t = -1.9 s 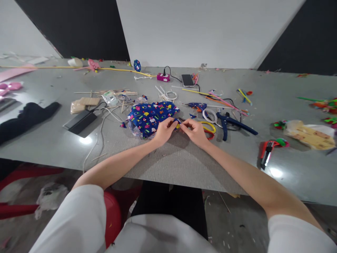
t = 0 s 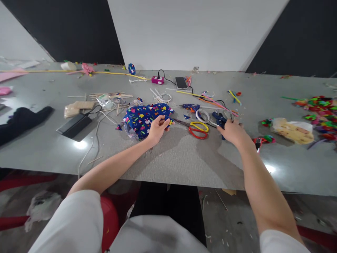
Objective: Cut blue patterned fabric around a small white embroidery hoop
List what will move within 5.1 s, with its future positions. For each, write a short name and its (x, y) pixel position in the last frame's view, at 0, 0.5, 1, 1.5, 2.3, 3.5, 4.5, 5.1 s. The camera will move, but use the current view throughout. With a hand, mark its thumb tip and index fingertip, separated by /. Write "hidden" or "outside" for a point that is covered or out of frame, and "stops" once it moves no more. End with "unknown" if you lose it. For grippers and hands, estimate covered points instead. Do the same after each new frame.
small blue patterned fabric piece: (168, 123) (168, 121) (169, 122) (169, 122) (169, 121) (170, 122) (174, 126) (174, 128)
blue-handled pliers: (222, 122) (222, 110) (215, 117) (196, 116) (214, 107) (228, 118) stops
red and yellow scissors: (194, 129) (194, 129) (194, 129) (194, 129) (194, 129) (197, 124) (191, 136) (191, 136)
left hand: (171, 119)/(166, 120) (171, 119)/(166, 121) (172, 121)/(167, 120) (172, 122)/(167, 120) (172, 121)/(168, 120) (172, 121)/(171, 120) (177, 127)/(175, 125) (178, 128)/(174, 129)
right hand: (217, 127)/(227, 122) (218, 118)/(229, 110) (214, 123)/(222, 117) (198, 127)/(198, 113) (215, 115)/(220, 106) (199, 127)/(199, 125) (185, 137)/(193, 138) (184, 137)/(194, 132)

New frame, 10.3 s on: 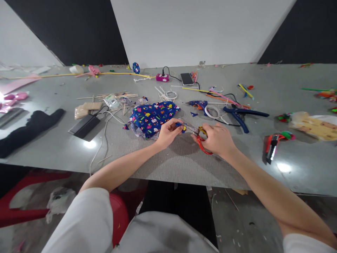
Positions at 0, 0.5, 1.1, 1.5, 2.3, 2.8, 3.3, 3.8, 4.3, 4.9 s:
red and yellow scissors: (199, 136) (199, 136) (199, 136) (200, 136) (204, 126) (210, 125) stops
left hand: (185, 127)/(182, 125) (184, 127)/(183, 125) (185, 126)/(182, 125) (184, 126)/(181, 125) (184, 126)/(181, 125) (183, 124)/(179, 123) (181, 123)/(179, 121) (184, 126)/(181, 121) (185, 125)/(180, 132) (180, 120)/(174, 129)
right hand: (192, 135)/(202, 132) (192, 136)/(202, 134) (192, 136)/(202, 133) (192, 135)/(203, 135) (203, 127)/(209, 123) (199, 126)/(202, 118) (182, 130)/(180, 129) (187, 124)/(187, 126) (189, 123)/(189, 126) (191, 119)/(193, 124)

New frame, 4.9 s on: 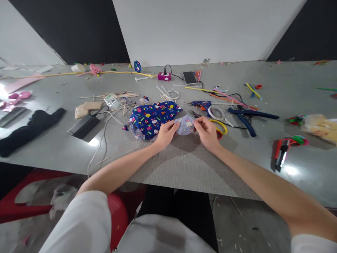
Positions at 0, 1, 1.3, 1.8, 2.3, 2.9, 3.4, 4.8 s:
small blue patterned fabric piece: (185, 125) (184, 128) (176, 122) (176, 121) (175, 121) (176, 121) (176, 122) (178, 123)
left hand: (181, 122)/(175, 131) (184, 126)/(182, 131) (176, 118)/(176, 124) (173, 116)/(175, 123) (171, 116)/(174, 122) (174, 118)/(175, 123) (172, 118)/(177, 122) (175, 121)/(175, 127)
right hand: (193, 121)/(194, 126) (191, 124)/(192, 128) (192, 125)/(193, 126) (189, 128)/(189, 128) (172, 98)/(172, 100) (169, 93)/(171, 91) (175, 105)/(179, 104) (138, 68)/(142, 72)

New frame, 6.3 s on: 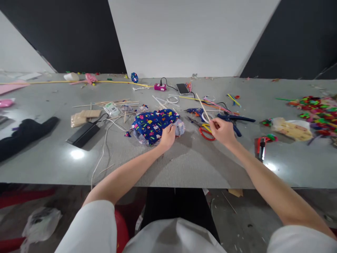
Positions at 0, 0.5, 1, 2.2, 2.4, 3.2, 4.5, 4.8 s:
wooden stick: (204, 109) (193, 133) (193, 134) (199, 130) (198, 131) (215, 115) (194, 157) (195, 158)
left hand: (176, 125)/(176, 130) (172, 122)/(176, 124) (174, 122)/(177, 123) (181, 125)/(178, 119) (184, 127)/(180, 120) (179, 125)/(178, 128) (178, 124)/(181, 132) (178, 124)/(179, 133)
right hand: (209, 123)/(208, 126) (203, 143)/(206, 146) (203, 143)/(205, 146) (207, 135)/(207, 137) (207, 136)/(206, 136) (232, 114)/(230, 116) (186, 136)/(188, 141) (185, 136)/(188, 141)

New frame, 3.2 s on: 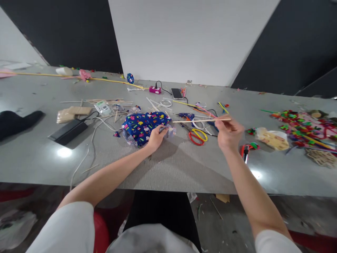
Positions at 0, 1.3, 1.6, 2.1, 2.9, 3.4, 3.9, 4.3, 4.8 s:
small blue patterned fabric piece: (168, 129) (172, 134) (172, 134) (173, 137) (182, 134) (182, 133) (177, 142) (182, 141) (174, 132)
wooden stick: (201, 120) (180, 160) (181, 160) (184, 160) (180, 157) (178, 155) (194, 159) (205, 149) (195, 122)
left hand: (168, 128)/(167, 130) (167, 126)/(171, 134) (167, 126)/(169, 135) (171, 128)/(173, 135) (171, 132)/(173, 130) (171, 137)/(173, 128) (173, 140)/(182, 138) (176, 140)/(178, 140) (173, 132)/(171, 135)
right hand: (216, 120)/(215, 121) (173, 138)/(176, 143) (173, 139)/(176, 144) (174, 139)/(176, 144) (181, 140)/(181, 142) (181, 134)/(182, 138) (176, 141)/(181, 144) (181, 140)/(186, 143) (184, 134)/(188, 139)

